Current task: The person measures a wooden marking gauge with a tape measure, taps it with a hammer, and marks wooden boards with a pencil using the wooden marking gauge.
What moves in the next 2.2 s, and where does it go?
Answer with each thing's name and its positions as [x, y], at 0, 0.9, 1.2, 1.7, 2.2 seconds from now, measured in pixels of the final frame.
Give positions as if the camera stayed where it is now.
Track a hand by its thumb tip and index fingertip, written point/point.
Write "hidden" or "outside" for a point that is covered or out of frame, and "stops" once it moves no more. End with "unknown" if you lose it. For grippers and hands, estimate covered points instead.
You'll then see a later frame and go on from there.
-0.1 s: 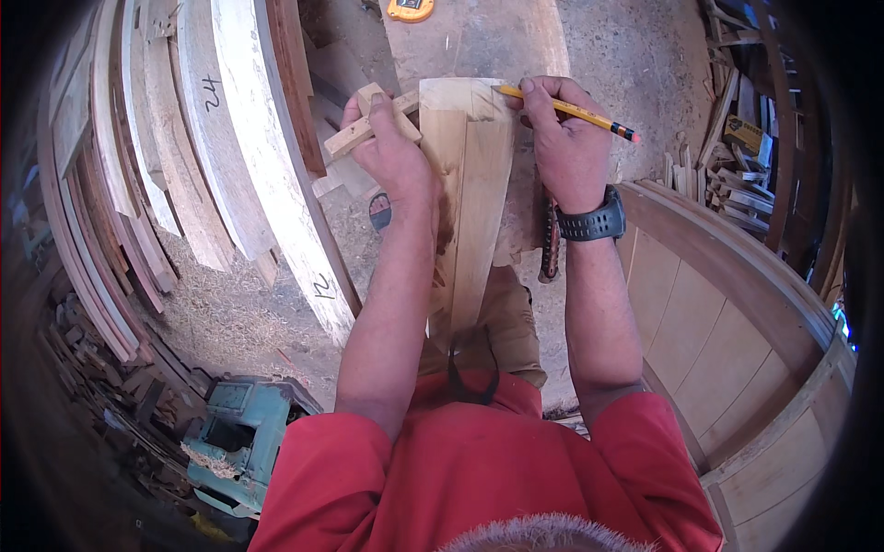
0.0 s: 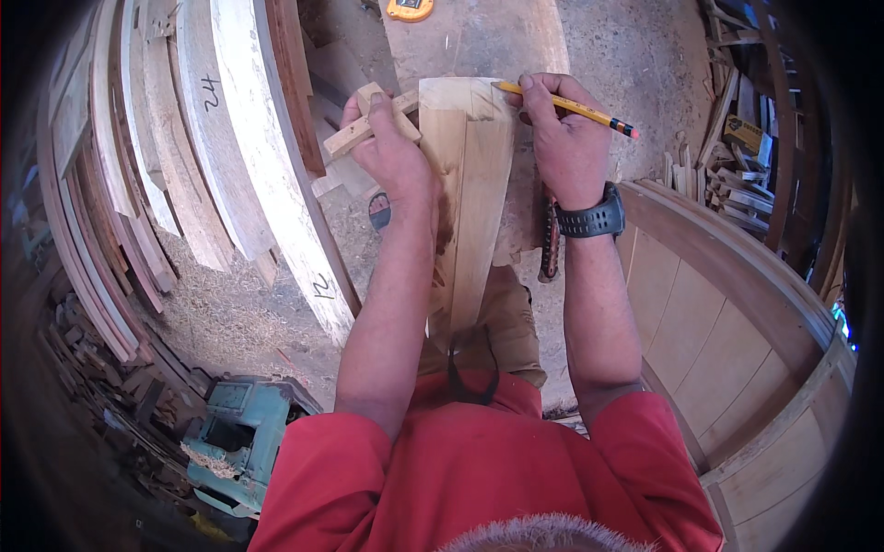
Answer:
wooden marking gauge: [387, 116] [415, 80] [409, 83] [403, 77] [406, 72]
yellow pencil: [569, 105] [556, 107] [550, 103] [553, 92] [558, 84]
left hand: [378, 98]/[369, 90] [402, 53]/[413, 56] [406, 55]/[412, 61] [403, 55]/[411, 60] [398, 48]/[434, 54]
right hand: [527, 83]/[524, 88] [524, 73]/[509, 66] [507, 67]/[497, 64] [497, 60]/[490, 72] [498, 54]/[493, 68]

